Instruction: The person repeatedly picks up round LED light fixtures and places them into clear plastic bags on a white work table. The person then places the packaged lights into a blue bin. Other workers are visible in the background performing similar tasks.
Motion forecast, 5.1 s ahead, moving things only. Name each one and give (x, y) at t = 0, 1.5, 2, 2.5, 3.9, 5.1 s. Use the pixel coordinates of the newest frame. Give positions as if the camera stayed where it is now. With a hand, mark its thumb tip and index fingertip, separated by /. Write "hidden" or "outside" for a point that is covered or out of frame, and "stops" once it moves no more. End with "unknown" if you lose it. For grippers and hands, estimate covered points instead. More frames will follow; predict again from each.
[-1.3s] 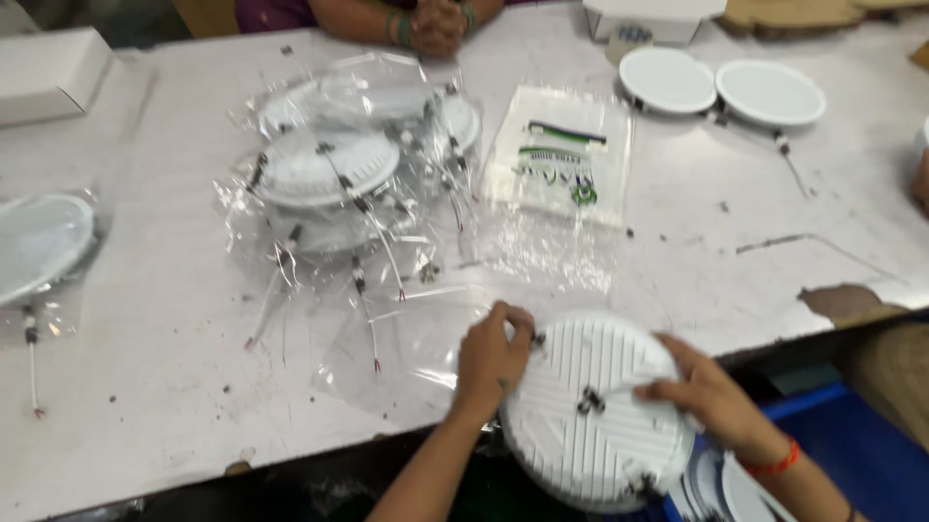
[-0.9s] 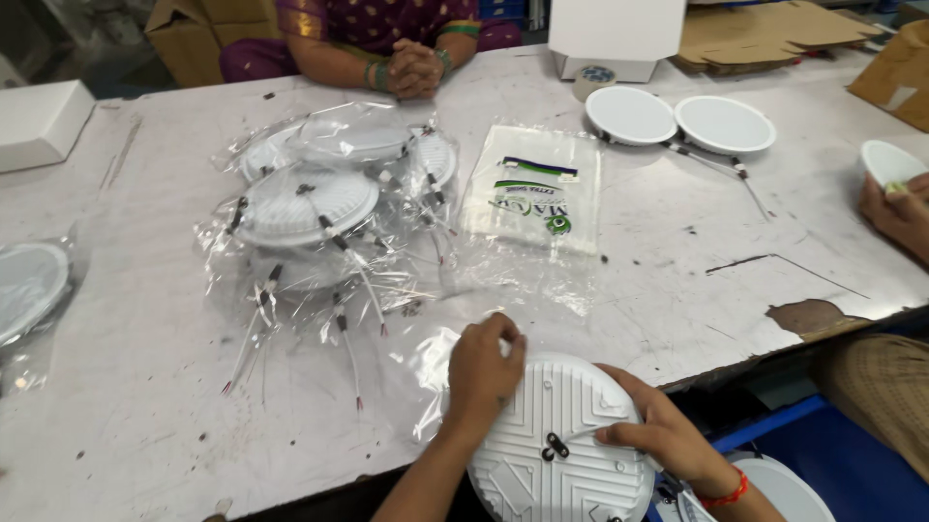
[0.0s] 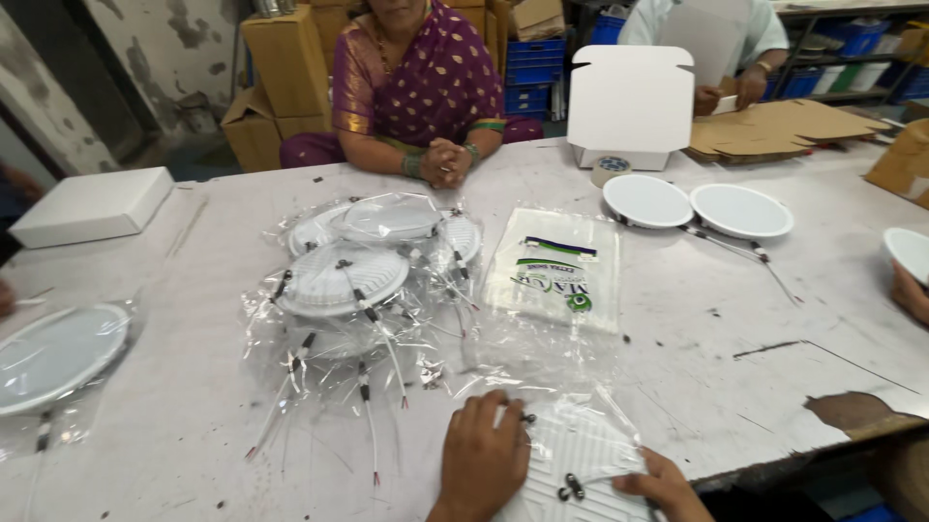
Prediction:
round white LED light: (569, 471) (496, 453) (519, 430) (534, 404) (380, 207) (383, 192)
clear plastic bag: (552, 442) (487, 442) (512, 427) (527, 401) (375, 206) (376, 189)
pile of bagged LED lights: (366, 273) (366, 273) (366, 273) (366, 273) (340, 262) (319, 256)
left hand: (522, 435)/(521, 407) (646, 476)/(647, 468) (211, 146)/(165, 145) (309, 399)/(323, 391) (371, 337)/(305, 310) (315, 358)/(267, 331)
right hand: (621, 477)/(612, 452) (577, 478)/(582, 441) (569, 430)/(574, 420) (597, 419)/(609, 392) (413, 211)/(423, 223) (411, 259)/(416, 262)

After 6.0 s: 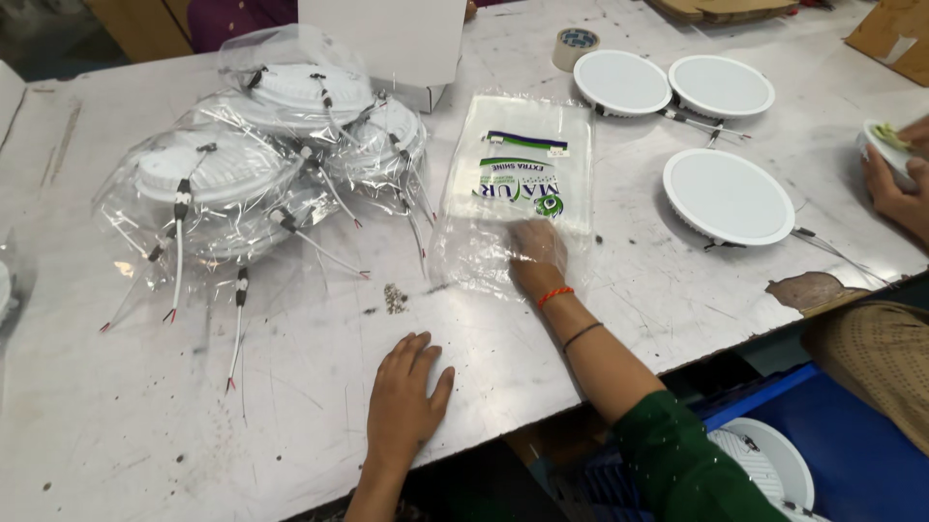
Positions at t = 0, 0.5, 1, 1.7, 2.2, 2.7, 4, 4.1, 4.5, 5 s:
clear plastic bag: (515, 210) (467, 328) (338, 391) (354, 362) (348, 376) (359, 370) (360, 360) (363, 360) (409, 338) (392, 335)
left hand: (450, 370)/(435, 348) (392, 350)/(388, 322) (456, 345)/(428, 312) (458, 325)/(433, 288) (450, 326)/(436, 297) (451, 323)/(442, 297) (468, 337)/(460, 353) (464, 335)/(457, 351) (386, 343)/(377, 343) (351, 339)/(366, 306)
right hand: (511, 240)/(504, 232) (433, 388)/(423, 369) (456, 346)/(454, 331) (475, 312)/(487, 281) (468, 335)/(456, 325) (473, 340)/(465, 336) (468, 351)/(474, 357) (468, 350)/(478, 357) (502, 304)/(509, 313) (489, 327)/(488, 317)

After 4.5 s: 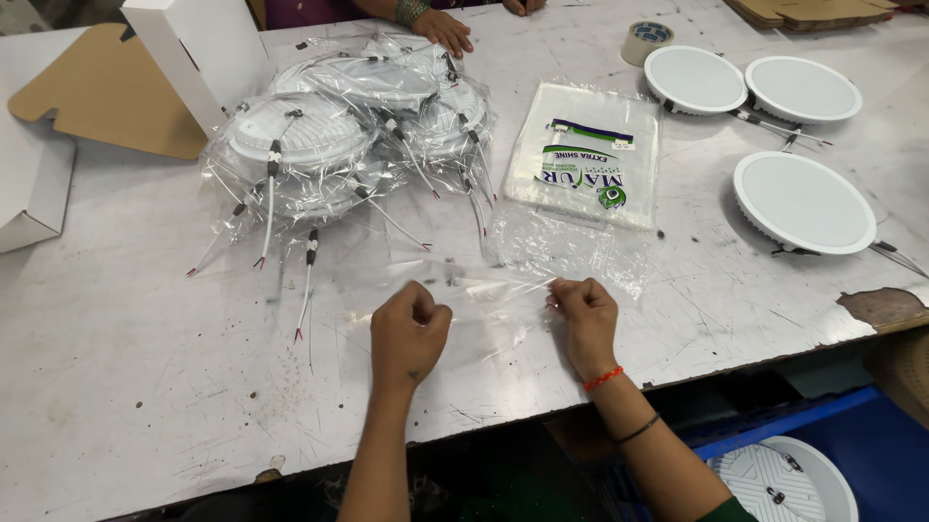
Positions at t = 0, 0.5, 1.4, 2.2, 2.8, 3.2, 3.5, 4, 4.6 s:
round white LED light: (804, 203) (804, 203) (788, 207) (722, 234) (635, 383) (587, 367) (565, 377) (574, 422) (590, 352)
clear plastic bag: (464, 312) (450, 306) (432, 332) (430, 339) (431, 340) (475, 302) (428, 324) stops
left hand: (444, 313)/(435, 312) (415, 304)/(431, 274) (500, 335)/(494, 317) (487, 314)/(491, 298) (547, 311)/(543, 305) (562, 324)/(557, 308) (521, 310)/(517, 296) (533, 308)/(529, 306) (528, 285)/(525, 281)
right hand: (556, 289)/(563, 298) (541, 310)/(541, 300) (791, 233)/(796, 245) (705, 280)/(714, 242) (694, 380)/(689, 368) (638, 362)/(635, 349) (617, 360)/(617, 347) (625, 375)/(614, 356) (645, 371)/(655, 353)

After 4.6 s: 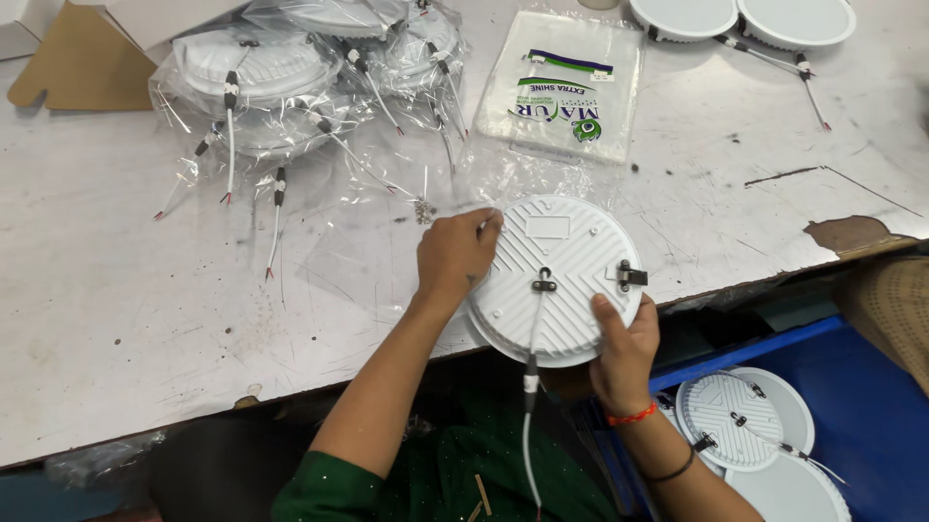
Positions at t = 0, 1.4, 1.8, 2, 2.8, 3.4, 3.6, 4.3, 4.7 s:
round white LED light: (552, 278) (510, 292) (506, 279) (492, 278) (451, 288) (428, 292) (454, 250) (295, 306) (243, 268)
clear plastic bag: (399, 258) (469, 274) (457, 263) (448, 264) (444, 269) (455, 272) (488, 236) (303, 308) (246, 270)
left hand: (494, 217)/(493, 215) (547, 260)/(553, 246) (437, 296)/(434, 290) (426, 300)/(421, 300) (486, 212)/(481, 209) (545, 258)/(535, 249) (546, 299)/(537, 287) (387, 379)/(356, 301) (339, 304)/(304, 257)
right hand: (606, 297)/(618, 281) (547, 301)/(565, 267) (556, 265)/(565, 259) (547, 264)/(558, 261) (466, 307)/(483, 275) (440, 303)/(437, 274) (446, 293)/(444, 253) (367, 350)/(335, 314) (521, 201)/(518, 191)

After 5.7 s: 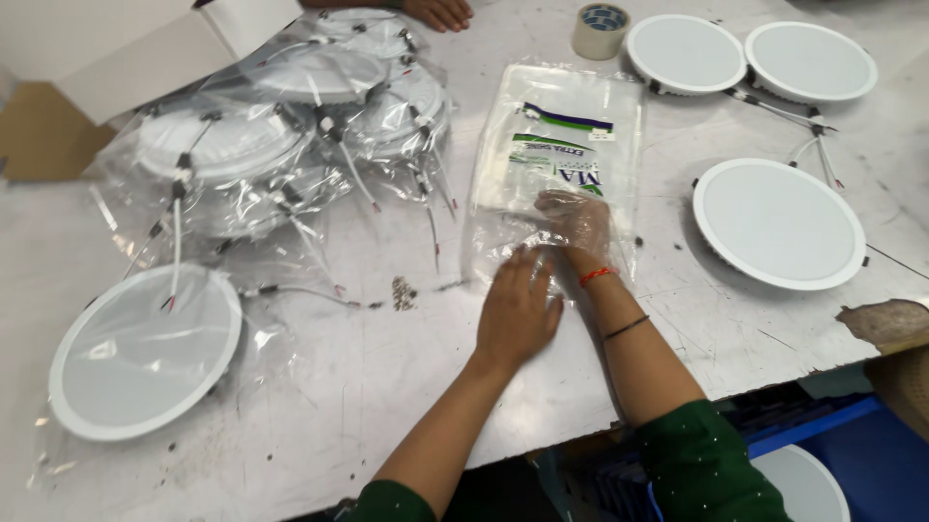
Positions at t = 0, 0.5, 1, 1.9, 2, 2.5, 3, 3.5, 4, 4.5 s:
clear plastic bag: (552, 181) (553, 199) (552, 343) (328, 379) (322, 358) (362, 356) (353, 357) (355, 365) stops
left hand: (560, 299)/(549, 261) (562, 268)/(544, 211) (549, 264)/(547, 241) (450, 381)/(439, 367) (460, 367)/(450, 347) (443, 351)/(437, 309) (435, 348)/(427, 313) (434, 351)/(430, 344) (451, 360)/(442, 371) (433, 353)/(432, 375)
right hand: (545, 210)/(542, 205) (548, 201)/(556, 190) (625, 381)/(617, 373) (434, 323)/(412, 325) (447, 324)/(434, 317) (462, 359)/(448, 340) (439, 352)/(448, 360) (438, 364)/(457, 380) (438, 381)/(455, 382) (434, 387)/(465, 393)

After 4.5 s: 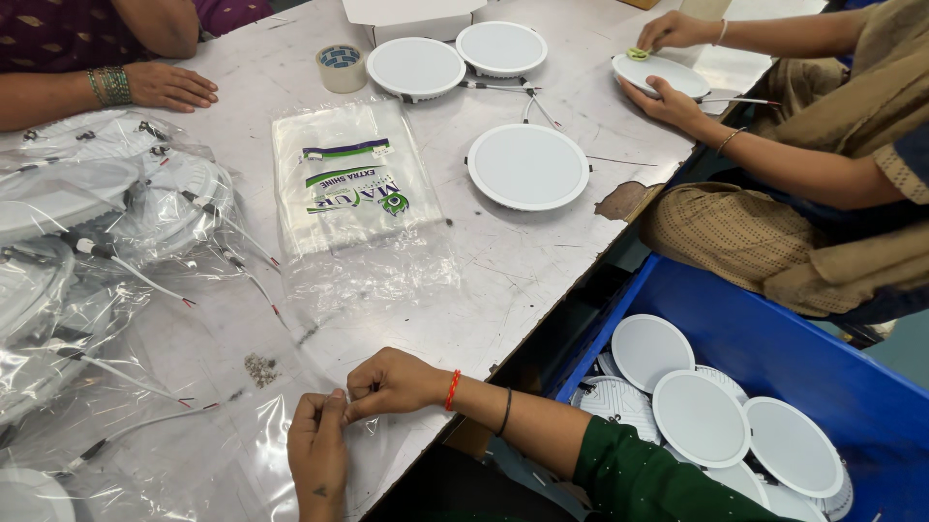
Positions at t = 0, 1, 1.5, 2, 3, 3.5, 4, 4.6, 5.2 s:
round white LED light: (527, 167) (527, 167) (527, 167) (526, 167) (498, 263) (468, 295) (418, 317) (472, 295) (451, 451)
clear plastic bag: (261, 447) (280, 418) (209, 430) (240, 416) (226, 423) (231, 421) (196, 446) (249, 460) (313, 440)
left hand: (334, 392)/(344, 413) (274, 428)/(243, 422) (226, 452)/(206, 441) (373, 407)/(365, 376) (363, 406)/(355, 377) (361, 406)/(349, 377) (360, 407)/(341, 377) (331, 386)/(328, 372) (439, 389)/(437, 368)
right hand: (349, 419)/(380, 408) (363, 345)/(370, 348) (391, 362)/(390, 341) (563, 203)/(583, 201) (575, 287)/(575, 296) (524, 293)/(527, 264) (468, 332)/(458, 283) (507, 311)/(520, 265) (475, 393)/(466, 349)

